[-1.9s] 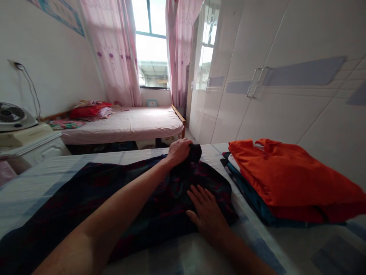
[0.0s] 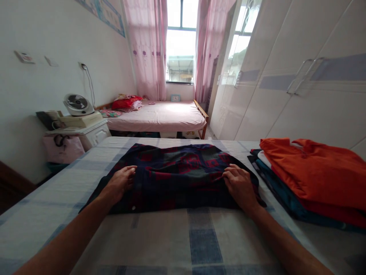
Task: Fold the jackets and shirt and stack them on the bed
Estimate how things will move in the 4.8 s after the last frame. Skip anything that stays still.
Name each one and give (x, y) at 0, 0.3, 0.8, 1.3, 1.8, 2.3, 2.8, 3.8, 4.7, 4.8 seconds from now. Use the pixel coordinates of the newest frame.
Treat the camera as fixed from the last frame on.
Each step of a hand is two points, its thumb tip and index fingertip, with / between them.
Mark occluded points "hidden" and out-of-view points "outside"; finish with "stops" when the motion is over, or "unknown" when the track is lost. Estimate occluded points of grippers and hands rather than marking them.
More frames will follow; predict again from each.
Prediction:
dark plaid button-up shirt: (177, 177) (177, 177) (178, 177) (178, 176) (175, 177) (174, 177) (175, 183) (170, 182) (171, 176) (170, 178)
left hand: (138, 170)/(140, 170) (145, 179)/(139, 182) (143, 174)/(140, 177) unknown
right hand: (225, 178)/(223, 177) (225, 181)/(223, 180) (226, 183)/(224, 183) (225, 187)/(223, 188) (219, 190)/(216, 186) (204, 195)/(199, 182) (213, 149)/(212, 143) (210, 147)/(208, 147) (217, 143)/(215, 141) (222, 152)/(220, 148)

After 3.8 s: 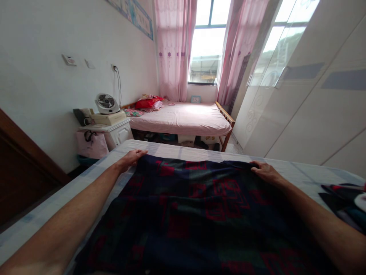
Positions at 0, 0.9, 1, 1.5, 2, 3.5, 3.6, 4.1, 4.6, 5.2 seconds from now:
dark plaid button-up shirt: (194, 212) (202, 214) (203, 222) (202, 233) (206, 230) (212, 227) (210, 229) (208, 231) (210, 238) (210, 263)
left hand: (150, 151)/(148, 152) (133, 160)/(132, 153) (122, 174)/(121, 168) (108, 200)/(119, 197) (182, 213)/(185, 193) (153, 190)/(156, 180) (154, 189)/(157, 180) (153, 204)/(167, 184) (149, 202)/(154, 192) (120, 227)/(131, 224)
right hand: (251, 167)/(247, 165) (273, 169)/(267, 163) (288, 188)/(281, 179) (300, 209)/(278, 195) (239, 179)/(238, 183) (297, 197)/(286, 190) (294, 196)/(281, 185) (266, 212)/(260, 209) (288, 235)/(276, 220) outside/(308, 272)

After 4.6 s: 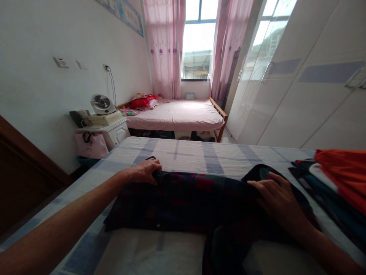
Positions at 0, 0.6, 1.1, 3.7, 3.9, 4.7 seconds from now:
dark plaid button-up shirt: (203, 202) (202, 213) (205, 211) (198, 197) stops
left hand: (155, 183)/(158, 176) (135, 198)/(142, 196) (123, 195)/(130, 188) (136, 179)/(145, 171) (135, 177)/(144, 171) (127, 180)/(139, 170)
right hand: (257, 193)/(250, 184) (277, 220)/(264, 208) (289, 205)/(279, 194) (249, 176)/(250, 174) (254, 181)/(253, 174) (260, 177)/(260, 172)

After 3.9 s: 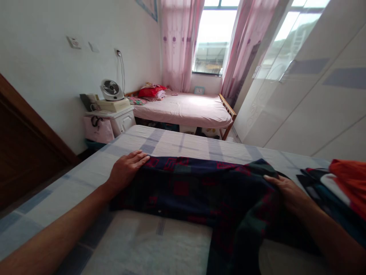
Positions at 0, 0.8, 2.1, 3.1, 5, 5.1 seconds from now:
dark plaid button-up shirt: (203, 192) (203, 192) (200, 188) (201, 190) (189, 181) (176, 178)
right hand: (260, 183)/(259, 176) (265, 180)/(267, 175) (270, 181)/(258, 174) (235, 185)/(231, 174) (228, 143)/(224, 132) (185, 140)/(184, 129)

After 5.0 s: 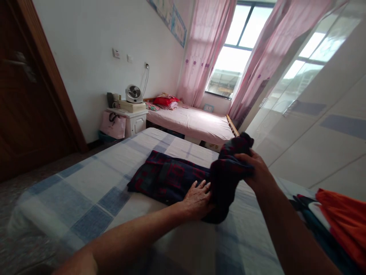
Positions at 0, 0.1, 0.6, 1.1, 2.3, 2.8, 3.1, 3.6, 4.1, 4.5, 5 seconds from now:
dark plaid button-up shirt: (194, 180) (186, 174) (176, 180) (192, 175) (197, 206) (193, 207) (197, 208) (200, 209) (193, 210) (195, 210) (195, 212)
left hand: (215, 208)/(216, 192) (203, 213)/(207, 198) (159, 193)/(163, 193) (171, 159)/(177, 156) unknown
right hand: (232, 153)/(229, 146) (202, 144)/(201, 137) (198, 162)/(201, 160) (208, 162)/(206, 162) (225, 167)/(221, 165) (235, 193)/(229, 196) (239, 215)/(230, 213) (244, 219)/(236, 209) (241, 223)/(233, 219) (241, 217)/(241, 220) (238, 223)/(238, 232)

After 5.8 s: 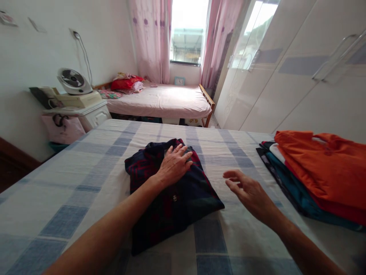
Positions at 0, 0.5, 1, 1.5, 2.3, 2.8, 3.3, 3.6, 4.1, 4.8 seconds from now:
dark plaid button-up shirt: (173, 194) (170, 188) (166, 191) (172, 187) (171, 191) (169, 191) (170, 190) (171, 185) (172, 188) (169, 190)
left hand: (193, 163)/(194, 155) (188, 246)/(199, 225) (125, 164)/(125, 165) (135, 156)/(139, 147) (150, 146)/(151, 154) (151, 163)/(155, 152) (140, 166)/(142, 155) (131, 156)/(128, 154) (144, 158)/(146, 149) (166, 182)/(170, 169)
right hand: (226, 180)/(222, 177) (193, 165)/(190, 158) (166, 200)/(159, 184) (153, 225)/(145, 206) (175, 182)/(172, 171) (176, 182)/(172, 171) (169, 199)/(162, 185) (144, 252)/(138, 232) (141, 260)/(141, 229) outside/(133, 261)

